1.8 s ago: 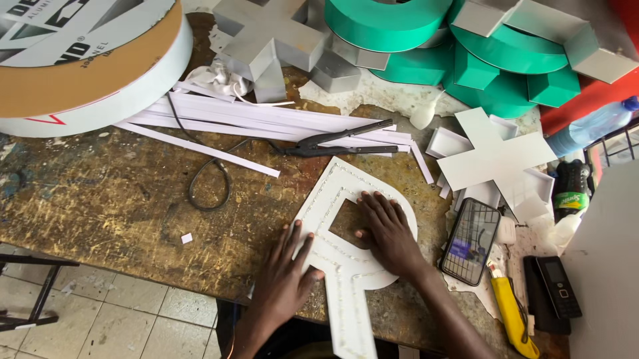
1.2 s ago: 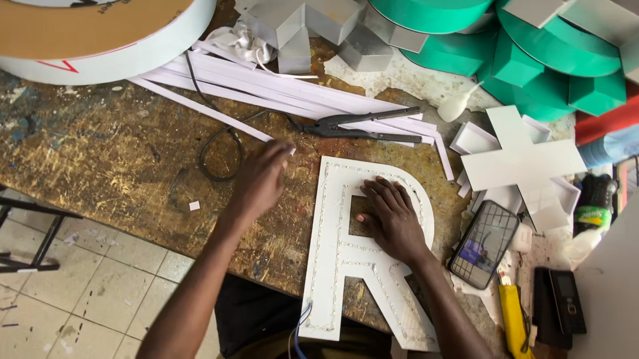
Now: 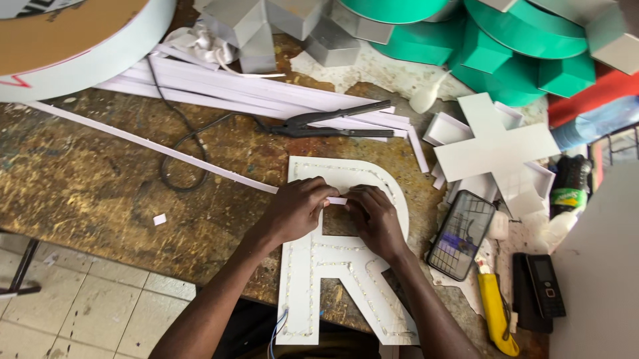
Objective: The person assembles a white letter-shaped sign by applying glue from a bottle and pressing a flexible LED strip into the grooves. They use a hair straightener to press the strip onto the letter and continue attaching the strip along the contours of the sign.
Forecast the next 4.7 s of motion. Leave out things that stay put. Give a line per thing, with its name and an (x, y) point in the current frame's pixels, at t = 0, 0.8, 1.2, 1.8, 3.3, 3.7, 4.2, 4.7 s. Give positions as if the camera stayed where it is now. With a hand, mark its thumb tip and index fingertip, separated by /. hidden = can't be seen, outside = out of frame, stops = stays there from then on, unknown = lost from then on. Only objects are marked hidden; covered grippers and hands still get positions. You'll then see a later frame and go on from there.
long white plastic strip: (185, 158) (205, 167) (208, 169) (209, 173) (217, 187) (219, 187) (211, 186) (210, 186)
left hand: (326, 203)/(336, 200) (345, 179)/(355, 179) (352, 191)/(357, 183) stops
right hand: (348, 206)/(345, 199) (359, 193)/(364, 190) (363, 193)/(364, 189) (364, 194)/(362, 191) stops

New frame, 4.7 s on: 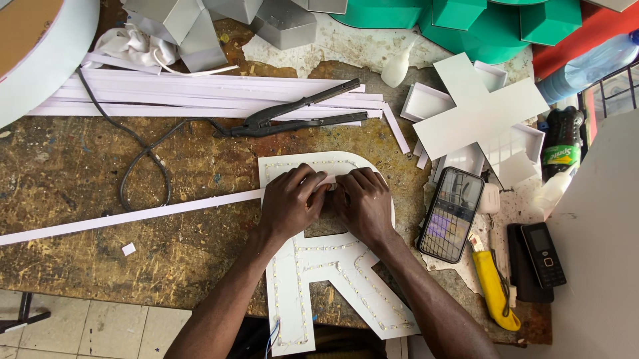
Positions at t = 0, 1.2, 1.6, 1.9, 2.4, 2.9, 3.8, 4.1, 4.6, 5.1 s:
white letter R with LED strips: (326, 255) (326, 255) (326, 255) (326, 255) (326, 255) (327, 257) (310, 249) (279, 245) (273, 240) (257, 238)
long white plastic strip: (162, 211) (161, 211) (165, 211) (162, 212) (160, 210) (140, 198) (128, 235) (137, 218) (140, 212) (150, 187)
left hand: (324, 184)/(329, 176) (325, 184)/(328, 173) (326, 185)/(330, 175) (326, 184)/(328, 176) (328, 188)/(332, 181) (305, 174)/(308, 175) (296, 197)/(306, 191) (302, 190)/(311, 187) (304, 197)/(310, 199) (300, 202)/(307, 204)
right hand: (340, 188)/(338, 185) (355, 172)/(353, 167) (339, 185)/(341, 184) (340, 186)/(339, 186) (351, 184)/(348, 183) (343, 185)/(333, 168) (315, 247)/(307, 228) (295, 255)/(286, 246) (308, 260)/(311, 253) (280, 265)/(282, 262)

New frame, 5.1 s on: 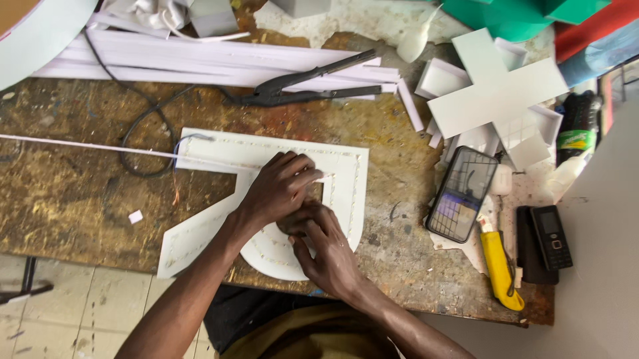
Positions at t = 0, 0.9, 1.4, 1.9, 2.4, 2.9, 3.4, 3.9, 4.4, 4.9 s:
long white plastic strip: (160, 154) (141, 152) (148, 159) (178, 157) (185, 157) (184, 158) (179, 158) (185, 158) (193, 155) (210, 150)
small white glue bottle: (412, 42) (404, 50) (355, 144) (350, 143) (346, 143) (349, 143) (368, 141) (371, 140) (369, 143) (367, 146)
left hand: (310, 177)/(318, 179) (312, 180)/(322, 181) (303, 187)/(314, 188) (307, 183)/(314, 187) (301, 181)/(317, 183) (301, 183)/(317, 183) (299, 184)/(316, 184) (300, 184)/(317, 182) (307, 183)/(316, 182) (313, 177)/(317, 177)
right hand: (290, 238)/(291, 234) (412, 43)/(411, 40) (364, 147)/(358, 126) (354, 150)/(353, 126) (346, 148)/(348, 127) (348, 152)/(351, 121) (363, 147)/(370, 134) (368, 138)/(370, 131) (364, 143)/(372, 134) (363, 145)/(369, 143)

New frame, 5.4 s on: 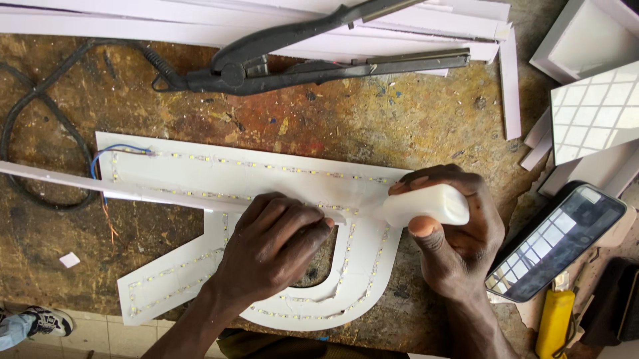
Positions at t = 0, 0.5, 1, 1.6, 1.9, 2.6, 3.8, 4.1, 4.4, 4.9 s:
long white plastic strip: (140, 193) (141, 188) (138, 189) (136, 189) (135, 189) (104, 209) (117, 227) (99, 225) (97, 231) (103, 239)
small white glue bottle: (424, 207) (418, 212) (415, 208) (406, 207) (393, 210) (517, 172) (442, 146) stops
left hand: (327, 224)/(326, 225) (327, 225)/(326, 226) (326, 226)/(325, 228) (326, 226)/(326, 229) (325, 228)/(325, 226) (323, 227)/(322, 234) (311, 228)/(320, 239) (314, 228)/(321, 240) (314, 229)/(321, 241) (315, 231)/(325, 243)
right hand: (419, 225)/(424, 186) (411, 234)/(414, 196) (409, 227)/(411, 192) (400, 226)/(403, 189) (386, 230)/(387, 194) (514, 186)/(534, 161) (444, 168)/(483, 122) (464, 202)/(478, 209) (346, 225)/(342, 227) (351, 235)/(350, 231)

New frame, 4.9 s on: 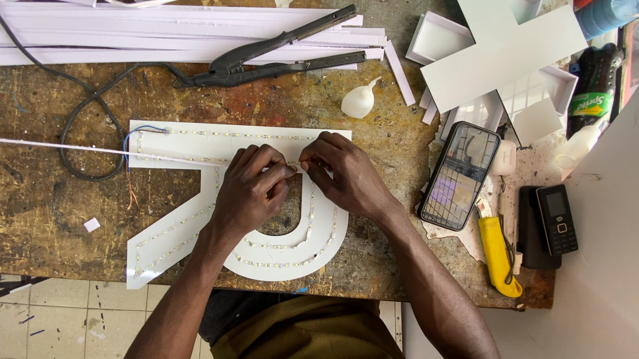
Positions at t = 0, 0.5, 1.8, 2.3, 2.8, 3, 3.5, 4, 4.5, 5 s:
long white plastic strip: (136, 155) (130, 155) (125, 150) (126, 149) (119, 148) (122, 148) (120, 148) (117, 150) (107, 149) (102, 149)
left hand: (282, 172)/(290, 180) (282, 173)/(288, 182) (293, 173)/(303, 177) (267, 173)/(280, 168) (247, 171)/(259, 172) (246, 171)/(256, 174) (251, 169)/(254, 175) stops
right hand: (305, 164)/(304, 161) (309, 164)/(304, 161) (314, 168)/(319, 167) (313, 168)/(317, 169) (311, 168)/(316, 169) (311, 165)/(315, 168) (311, 166)/(316, 169) (311, 168)/(314, 169) (285, 200)/(262, 186) (287, 197)/(266, 164)

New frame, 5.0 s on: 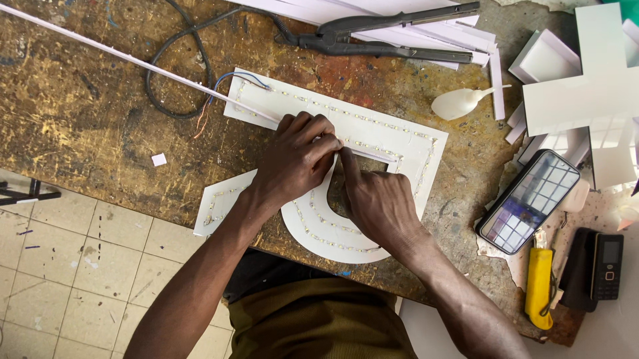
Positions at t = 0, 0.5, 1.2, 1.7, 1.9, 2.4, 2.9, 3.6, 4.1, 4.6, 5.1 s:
long white plastic strip: (198, 87) (203, 89) (218, 93) (223, 93) (226, 91) (239, 89) (239, 95) (238, 95) (240, 95) (244, 94) (245, 93)
small white glue bottle: (456, 104) (456, 104) (456, 104) (447, 94) (421, 110) (432, 130) (418, 139) (409, 142) (406, 142) (441, 150) (464, 124)
right hand: (358, 181)/(346, 143) (399, 192)/(389, 171) (496, 122)/(532, 122) (439, 96)/(452, 75) (423, 114)/(426, 79) (439, 129)/(442, 105) (414, 134)/(417, 121) (406, 139)/(412, 126) (406, 137)/(409, 129) (441, 149)/(438, 131) (464, 123)/(483, 111)

